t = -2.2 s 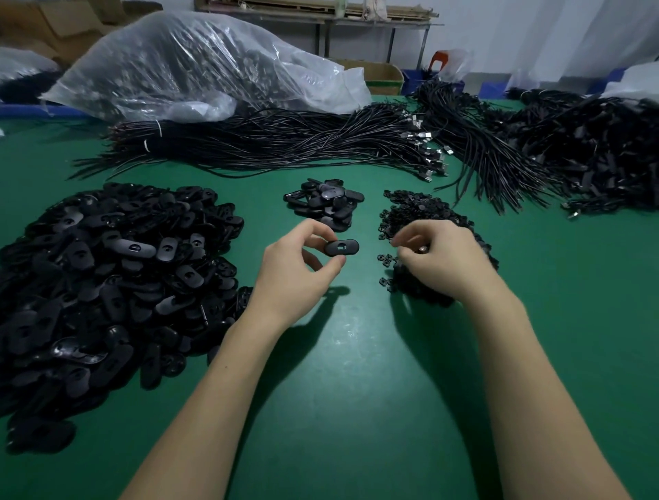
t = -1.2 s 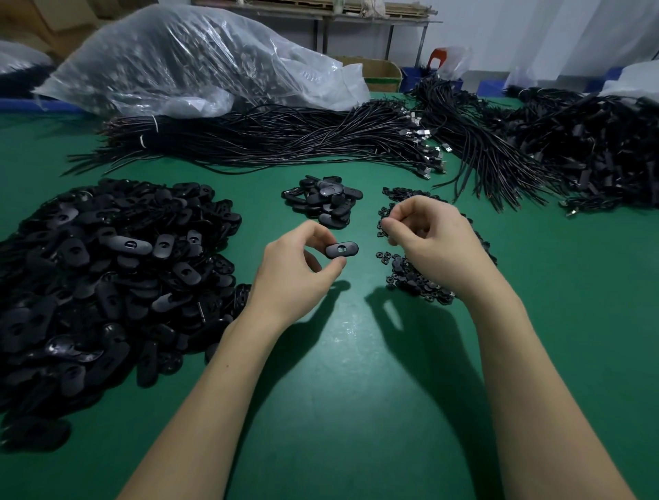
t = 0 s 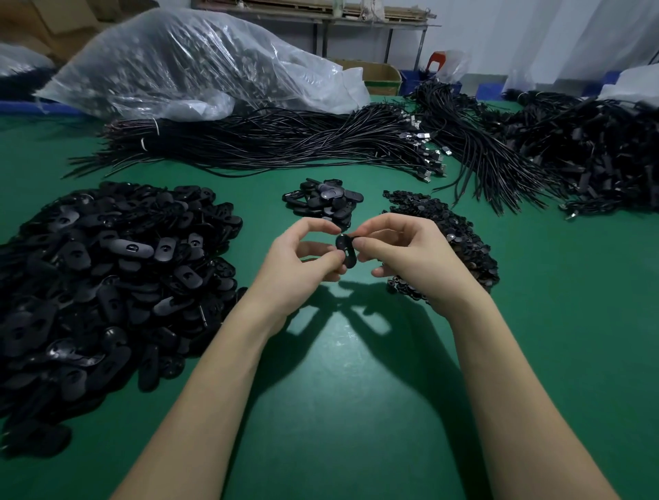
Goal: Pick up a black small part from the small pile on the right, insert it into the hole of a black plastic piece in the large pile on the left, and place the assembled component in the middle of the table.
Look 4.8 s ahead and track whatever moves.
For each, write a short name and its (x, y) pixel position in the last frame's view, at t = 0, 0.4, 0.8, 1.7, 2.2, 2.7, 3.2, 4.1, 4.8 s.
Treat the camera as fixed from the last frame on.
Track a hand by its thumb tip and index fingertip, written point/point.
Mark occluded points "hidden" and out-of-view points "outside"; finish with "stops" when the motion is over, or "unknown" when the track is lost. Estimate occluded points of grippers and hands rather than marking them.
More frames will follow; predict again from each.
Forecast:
black oval plastic shell: (346, 250) (341, 236) (340, 231) (340, 237) (341, 240) (341, 247) (340, 243) (344, 246) (339, 256)
left hand: (340, 253)/(340, 234) (333, 237)/(332, 230) (341, 240)/(336, 227) (340, 245)/(340, 235) (341, 244)/(341, 240) (342, 253)/(347, 249) (332, 252)/(348, 243) (342, 251)/(346, 248) (341, 258)/(344, 257)
right hand: (356, 242)/(355, 239) (365, 232)/(362, 230) (354, 229)/(354, 229) (350, 235)/(355, 235) (352, 238)/(352, 237) (350, 248)/(353, 248) (349, 248)/(356, 248) (354, 254)/(354, 248) (347, 264)/(349, 257)

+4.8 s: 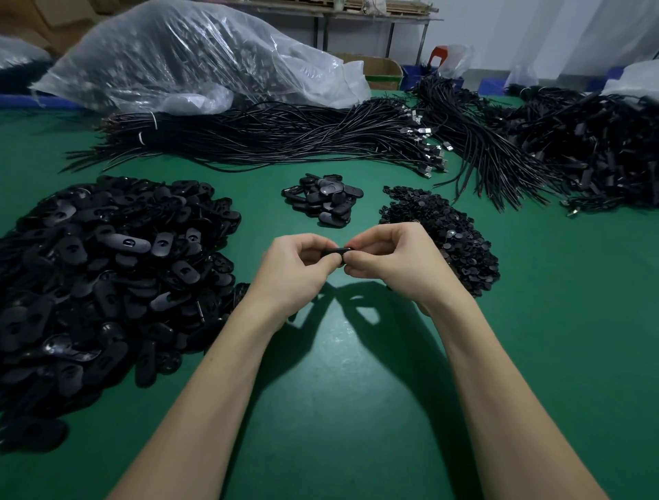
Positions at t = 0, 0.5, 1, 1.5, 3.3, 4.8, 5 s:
black oval plastic shell: (338, 252) (336, 257) (337, 252) (347, 226) hidden hidden hidden
black oval plastic shell: hidden hidden hidden hidden (253, 231) (350, 251) (351, 252)
left hand: (340, 254)/(343, 253) (339, 258)/(341, 258) (338, 251)/(340, 252) (334, 241)/(329, 239) (339, 258)/(336, 257) (345, 257)/(345, 242) (347, 258)/(345, 245)
right hand: (346, 259)/(348, 253) (346, 264)/(348, 257) (346, 260)/(345, 247) (350, 231)/(350, 217) (260, 213)/(251, 216) (390, 276)/(388, 268) (388, 271)/(387, 271)

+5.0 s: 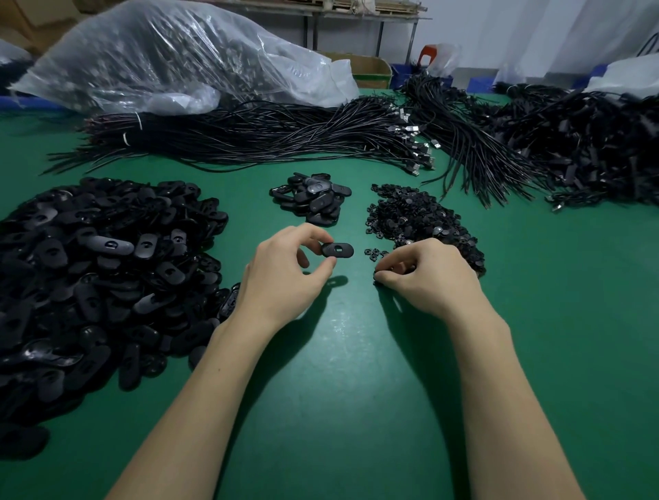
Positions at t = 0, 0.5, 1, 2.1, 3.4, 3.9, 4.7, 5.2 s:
small black button insert: (377, 276) (372, 275) (375, 257) (350, 251) hidden hidden hidden hidden
right hand: (376, 269)/(374, 269) (371, 274)/(370, 269) (376, 255)/(376, 260) (354, 243)/(354, 248) (352, 244)/(350, 241) (344, 248)/(350, 249) (341, 256)/(348, 259) (339, 261)/(348, 265)

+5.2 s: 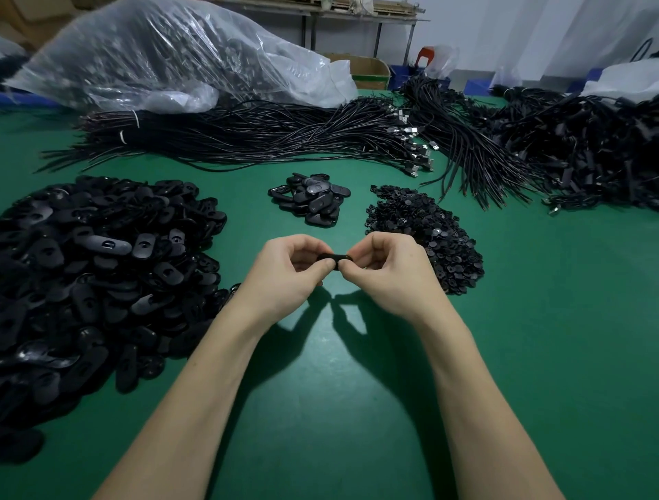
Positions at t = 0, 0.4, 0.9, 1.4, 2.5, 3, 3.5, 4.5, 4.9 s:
black oval plastic shell: (335, 259) (336, 257) (334, 243) (318, 217) hidden (315, 222) stops
black oval plastic shell: hidden hidden hidden hidden hidden hidden (248, 229) (334, 247) (332, 246)
left hand: (331, 261)/(333, 257) (334, 260)/(335, 256) (318, 239)/(316, 231) (329, 256)/(326, 254) unknown
right hand: (339, 263)/(347, 266) (339, 262)/(348, 266) (339, 254)/(341, 239) (326, 220)/(326, 199) (205, 293)/(211, 277) (198, 291)/(195, 279) (260, 218)/(245, 215) (401, 242)/(392, 238) (370, 251)/(375, 249)

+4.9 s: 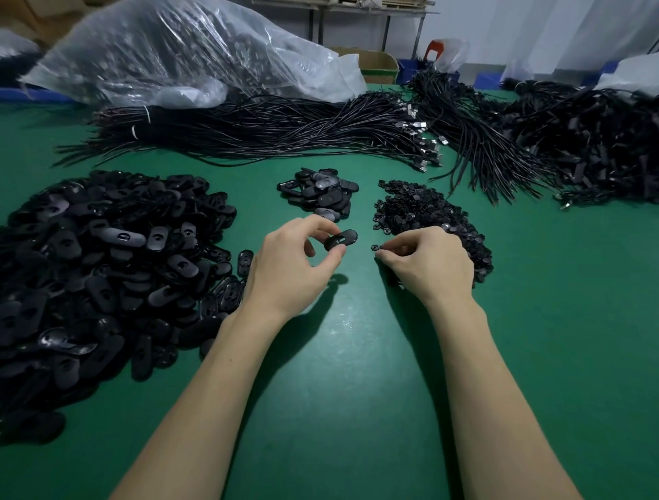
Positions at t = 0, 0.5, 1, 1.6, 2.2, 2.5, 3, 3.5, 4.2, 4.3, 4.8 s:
small black button insert: (379, 250) (378, 250) (373, 251) (365, 237) (351, 245) hidden hidden hidden hidden hidden hidden
left hand: (343, 244)/(338, 234) (342, 246)/(338, 234) (342, 248)/(339, 235) (349, 247)/(338, 239) (353, 256)/(345, 246) (353, 258)/(347, 248) (356, 253)/(352, 237) (345, 238)/(345, 230) (343, 243)/(342, 237) (341, 243)/(340, 237) (341, 246)/(337, 241)
right hand: (379, 246)/(383, 244) (383, 247)/(380, 240) (375, 244)/(375, 248) (371, 235)/(359, 235) (354, 242)/(350, 241) (352, 244)/(348, 244) (350, 248)/(355, 238) (350, 239)/(359, 232) (358, 237)/(357, 237) (354, 235)/(354, 234) (350, 240)/(353, 241)

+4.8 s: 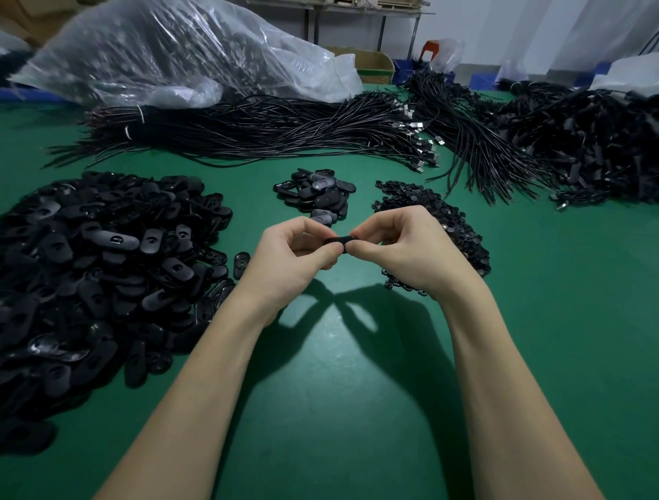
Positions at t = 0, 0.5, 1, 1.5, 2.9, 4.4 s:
black oval plastic shell: (342, 241) (340, 245) (340, 246) (337, 248) (332, 251) (316, 216)
left hand: (339, 248)/(335, 243) (339, 249)/(338, 247) (337, 251)/(337, 247) (336, 253)/(335, 249) (334, 253)/(333, 252) (345, 258)/(334, 261)
right hand: (347, 242)/(351, 243) (345, 248)/(350, 251) (346, 250)/(350, 252) (344, 254)/(348, 255) (340, 255)/(343, 258) (313, 205)/(309, 209)

